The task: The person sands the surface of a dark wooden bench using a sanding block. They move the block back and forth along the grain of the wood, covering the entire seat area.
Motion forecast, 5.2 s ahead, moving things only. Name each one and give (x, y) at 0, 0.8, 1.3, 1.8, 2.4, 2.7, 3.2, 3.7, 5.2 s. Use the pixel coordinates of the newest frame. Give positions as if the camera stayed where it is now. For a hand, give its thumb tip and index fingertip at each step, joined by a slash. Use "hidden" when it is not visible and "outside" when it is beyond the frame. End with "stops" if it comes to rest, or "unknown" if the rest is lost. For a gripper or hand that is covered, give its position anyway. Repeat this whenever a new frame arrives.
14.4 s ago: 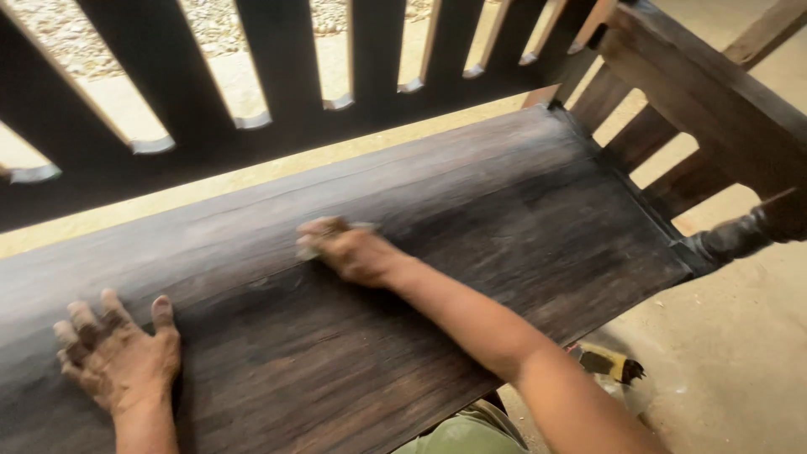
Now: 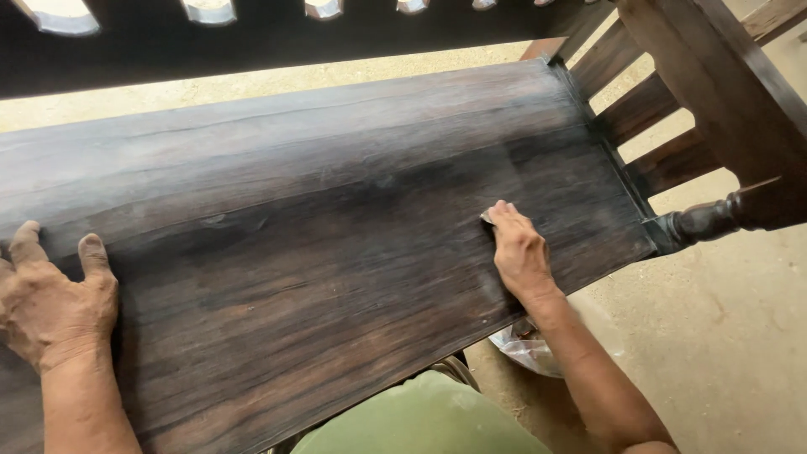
small pale sanding block: (497, 219) (551, 199) (301, 283) (388, 204) (418, 191) (343, 215) (288, 243) (277, 243) (193, 253)
left hand: (88, 254)/(31, 245) (101, 247)/(43, 239) (93, 243)/(34, 238) (98, 244)/(36, 235) (92, 245)/(34, 240) (83, 244)/(22, 239) (86, 246)/(14, 235) (87, 246)/(16, 235) (95, 244)/(26, 230)
right hand: (492, 223)/(484, 208) (547, 198)/(542, 195) (306, 280)/(280, 267) (402, 210)/(384, 196) (420, 200)/(400, 183) (345, 223)/(319, 212) (296, 242)/(261, 239) (277, 247)/(236, 241) (204, 262)/(163, 256)

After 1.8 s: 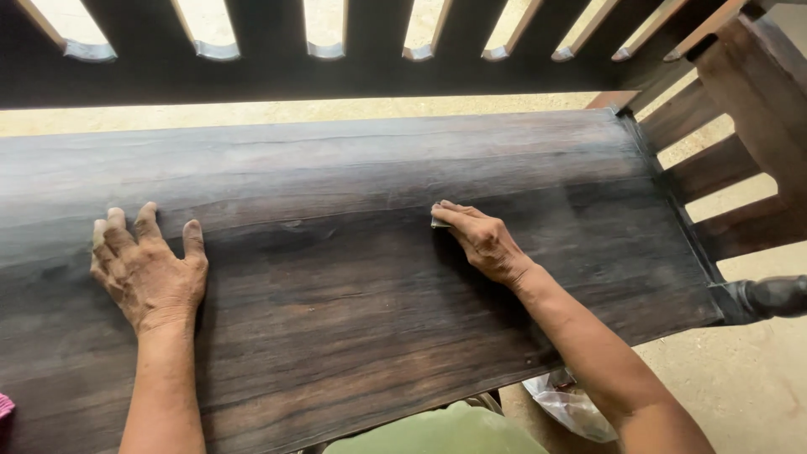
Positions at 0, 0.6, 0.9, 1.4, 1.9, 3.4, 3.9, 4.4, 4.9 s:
small pale sanding block: (448, 217) (478, 208) (406, 223) (353, 243) (344, 241) (272, 241) (484, 212) (465, 234) (247, 279)
left hand: (196, 225)/(150, 211) (191, 225)/(148, 216) (185, 223)/(141, 213) (188, 225)/(137, 209) (189, 225)/(138, 209) (195, 224)/(145, 206) (195, 225)/(148, 205) (115, 270)/(34, 252) (74, 292)/outside
right hand: (461, 225)/(445, 210) (478, 217)/(462, 199) (406, 231)/(385, 218) (360, 243)/(330, 237) (344, 245)/(310, 235) (280, 251)/(247, 241) (484, 221)/(467, 207) (465, 240)/(439, 225) (255, 296)/(212, 286)

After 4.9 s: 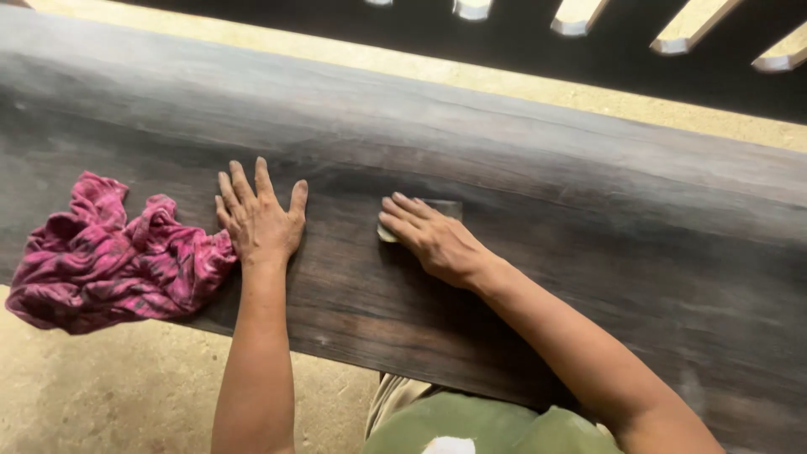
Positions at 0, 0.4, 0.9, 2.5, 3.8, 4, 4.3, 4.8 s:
small pale sanding block: (419, 219) (493, 258) (484, 232) (651, 224) (752, 206) (796, 242) (577, 221) (627, 194)
right hand: (419, 236)/(392, 214) (483, 267)/(456, 244) (486, 243)/(456, 222) (646, 237)/(634, 214) (736, 214)/(737, 196) (783, 232)/(786, 224) (571, 222)/(567, 192) (622, 205)/(621, 176)

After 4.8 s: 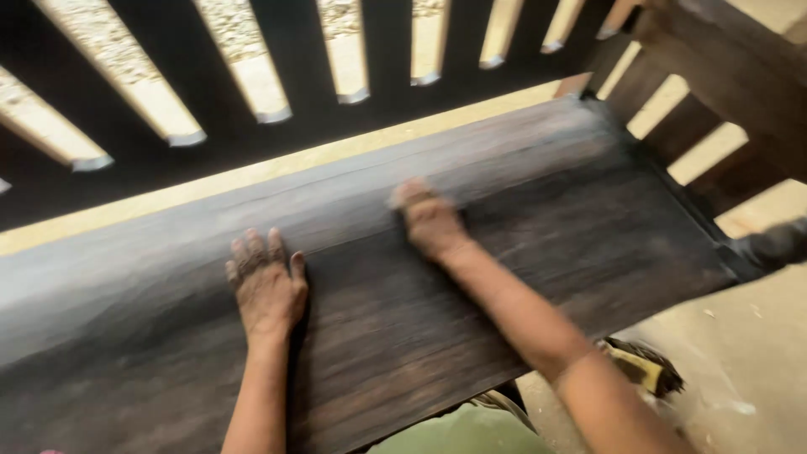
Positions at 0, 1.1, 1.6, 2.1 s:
small pale sanding block: (416, 199) (301, 245) (237, 260) (333, 224)
left hand: (298, 253)/(267, 229) (183, 310)/(130, 300) stops
right hand: (417, 209)/(404, 189) (300, 246)/(277, 253) (245, 255)/(221, 256) (348, 223)/(325, 223)

